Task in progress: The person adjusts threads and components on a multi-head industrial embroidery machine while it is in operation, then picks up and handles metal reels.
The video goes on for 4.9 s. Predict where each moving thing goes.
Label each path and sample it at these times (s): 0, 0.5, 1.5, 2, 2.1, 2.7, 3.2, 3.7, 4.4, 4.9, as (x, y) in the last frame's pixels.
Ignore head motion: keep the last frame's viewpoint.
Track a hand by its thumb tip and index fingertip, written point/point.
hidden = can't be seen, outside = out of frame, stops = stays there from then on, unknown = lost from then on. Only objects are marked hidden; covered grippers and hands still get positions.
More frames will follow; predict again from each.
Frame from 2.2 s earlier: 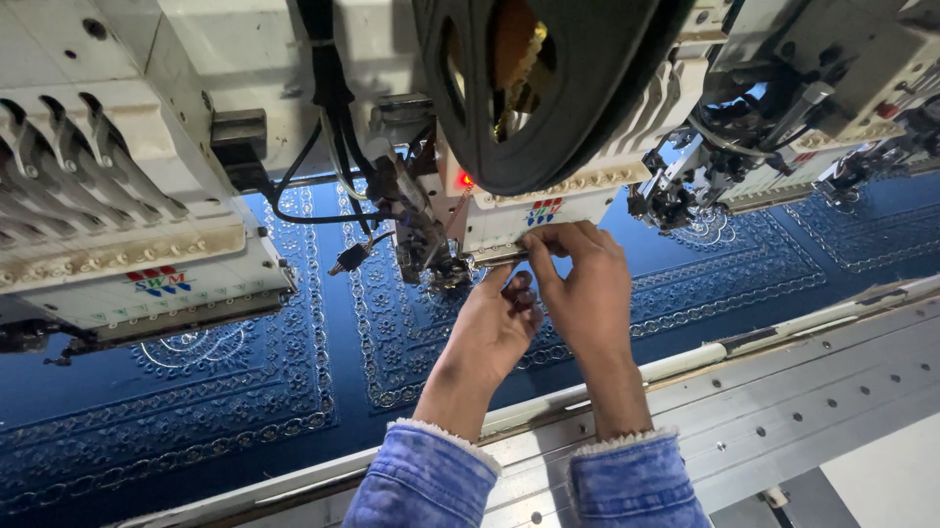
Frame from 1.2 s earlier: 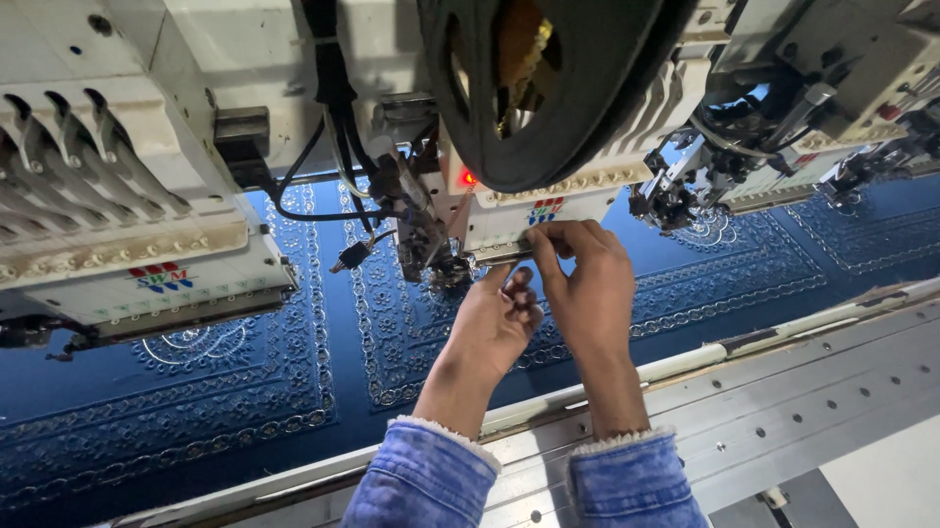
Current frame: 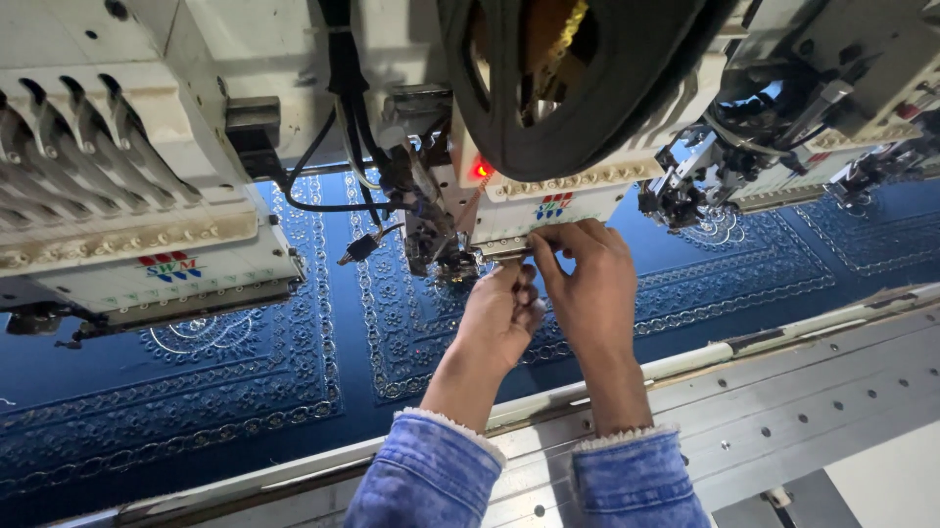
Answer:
left hand: (521, 258)/(521, 276) (550, 336)/(558, 329) (531, 287)/(537, 282) (530, 268)/(547, 330) (527, 272)/(539, 319) (534, 275)/(542, 328) (517, 279)/(525, 291) (528, 288)/(543, 312) (493, 272)/(507, 281) (517, 279)/(535, 302)
right hand: (539, 238)/(536, 238) (574, 317)/(558, 318) (549, 298)/(540, 298) (550, 297)/(540, 295) (555, 299)/(544, 298) (556, 300)/(543, 302) (559, 294)/(552, 297) (554, 305)/(542, 301) (546, 293)/(543, 292) (543, 291)/(540, 289)

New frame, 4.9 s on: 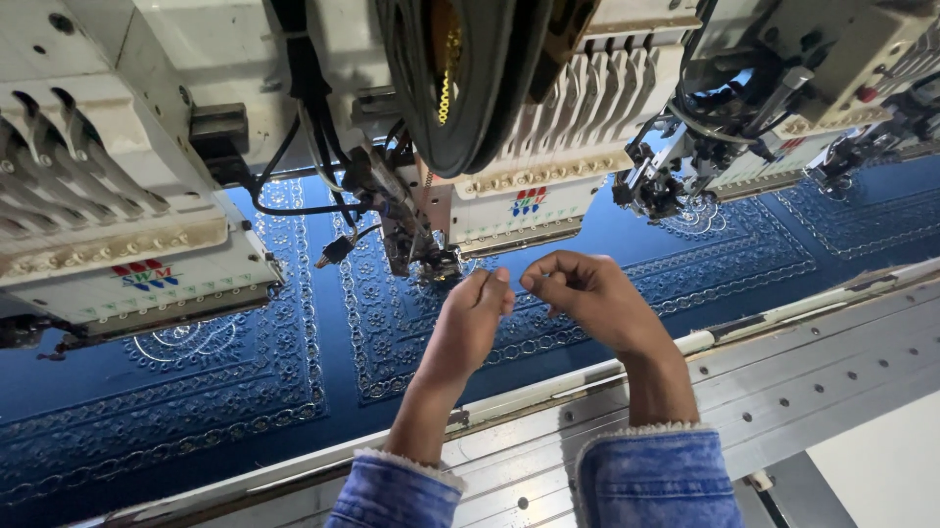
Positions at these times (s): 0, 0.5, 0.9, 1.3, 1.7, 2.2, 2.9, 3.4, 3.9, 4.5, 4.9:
left hand: (496, 271)/(515, 294) (498, 285)/(505, 284) (484, 291)/(495, 290) (463, 276)/(471, 287) (487, 302)/(491, 248) (502, 306)/(490, 267) (492, 302)/(479, 266) stops
right hand: (519, 281)/(517, 281) (516, 284)/(516, 284) (497, 294)/(499, 297) (508, 289)/(505, 288) (511, 269)/(520, 275) (511, 267)/(521, 270) (504, 268)/(516, 269) (506, 268)/(516, 269) (508, 265)/(515, 266) (508, 266)/(513, 264) (508, 260)/(512, 258)

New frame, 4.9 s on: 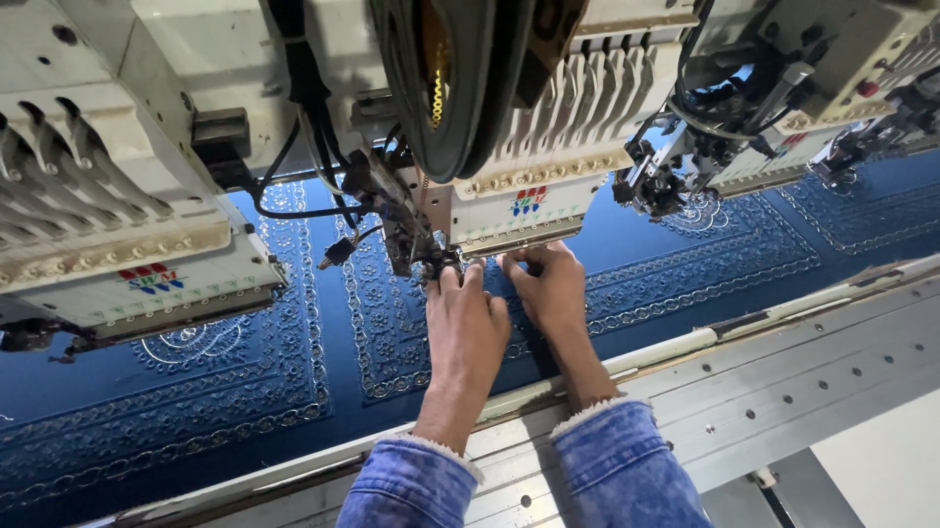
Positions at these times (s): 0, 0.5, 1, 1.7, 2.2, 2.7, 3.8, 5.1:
left hand: (487, 302)/(480, 265) (486, 302)/(478, 264) (485, 301)/(476, 263) (482, 293)/(479, 263) (494, 267)/(489, 253) (499, 259)/(488, 260) (491, 297)/(507, 300) (496, 353)/(501, 355)
right hand: (507, 261)/(510, 258) (500, 266)/(504, 258) (503, 262)/(508, 257) (498, 266)/(502, 260) (511, 273)/(509, 258) (514, 274)/(509, 260) (561, 317)/(539, 327) outside

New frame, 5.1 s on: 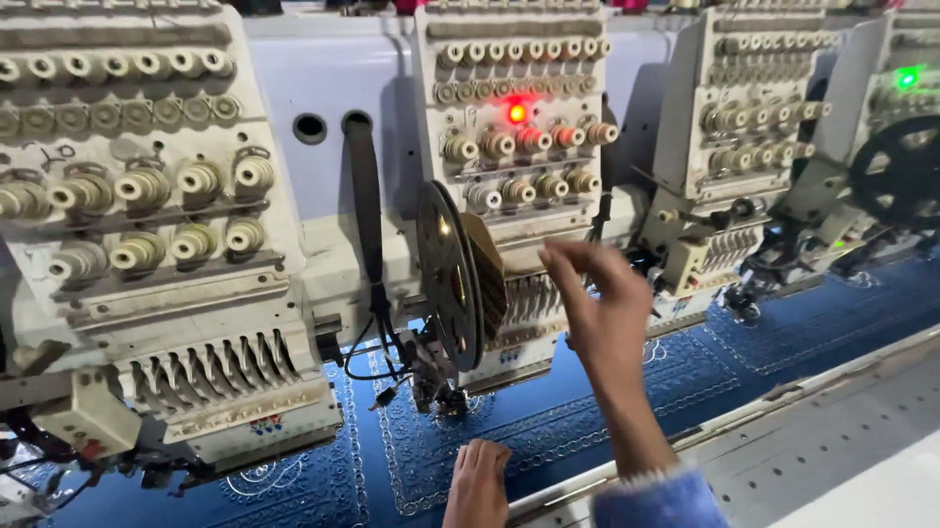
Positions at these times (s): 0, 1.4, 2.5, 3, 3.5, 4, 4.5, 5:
left hand: (502, 458)/(505, 460) outside unknown
right hand: (546, 256)/(547, 250) (627, 333)/(595, 301) unknown

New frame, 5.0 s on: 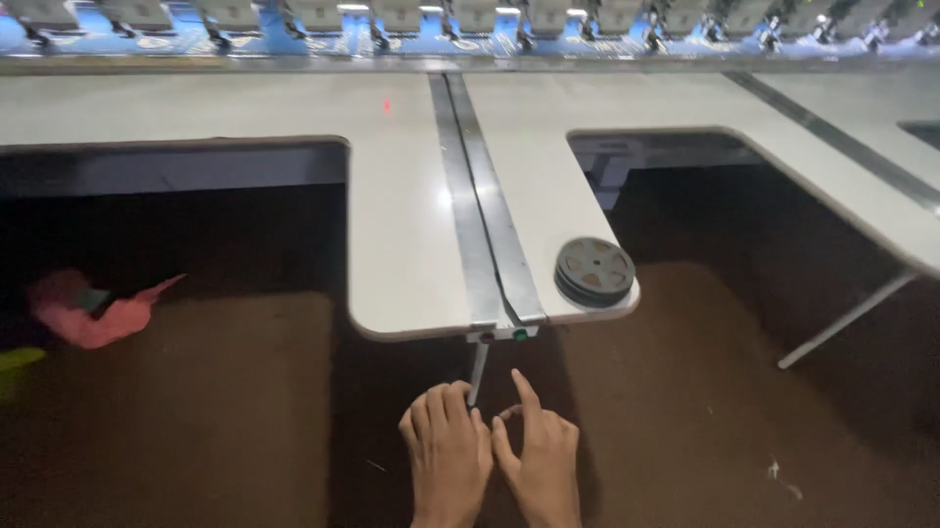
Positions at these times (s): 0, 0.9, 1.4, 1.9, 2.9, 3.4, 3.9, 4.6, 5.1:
grey spoked reel with brown tape: (595, 267) (595, 267) (595, 267) (595, 267) (595, 267) (610, 261) (620, 257) (537, 258) (553, 234)
grey spoked reel with brown tape: hidden hidden hidden hidden hidden hidden hidden (646, 221) (632, 197)
left hand: (476, 418)/(467, 391) (497, 397)/(494, 380) (528, 341)/(516, 298) (860, 321)/(853, 262) (613, 264)/(579, 271) (607, 266)/(588, 273) (611, 265)/(609, 267) (533, 279)/(520, 286) (589, 228)/(575, 240)
right hand: (497, 423)/(514, 372) (513, 386)/(520, 356) (569, 349)/(584, 312) (910, 327)/(934, 286) (690, 247)/(684, 245) (642, 250)/(640, 250) (651, 247)/(642, 243) (643, 236)/(640, 239) (627, 217)/(623, 220)

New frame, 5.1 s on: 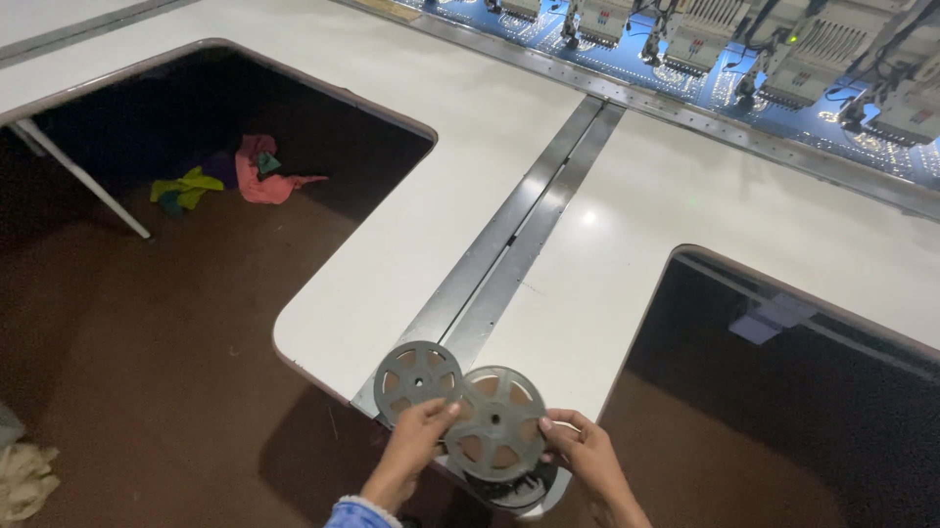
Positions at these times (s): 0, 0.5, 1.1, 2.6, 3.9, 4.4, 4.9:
grey spoked reel with brown tape: (495, 421) (415, 375) (411, 388) stops
empty grey spoked reel: (511, 484) (510, 448) (526, 441) (492, 402) (494, 392) (493, 365) (503, 365)
left hand: (456, 407)/(454, 402) (384, 392)/(386, 386) (450, 415)/(440, 405) (465, 395)/(459, 370) (504, 394)/(461, 332) (523, 424)/(455, 289) (545, 437)/(466, 270)
right hand: (541, 423)/(542, 420) (537, 448)/(549, 437) (564, 437)/(568, 431) (548, 424)/(538, 415) (524, 451)/(513, 427) (540, 438)/(539, 410) (528, 422)/(536, 410)

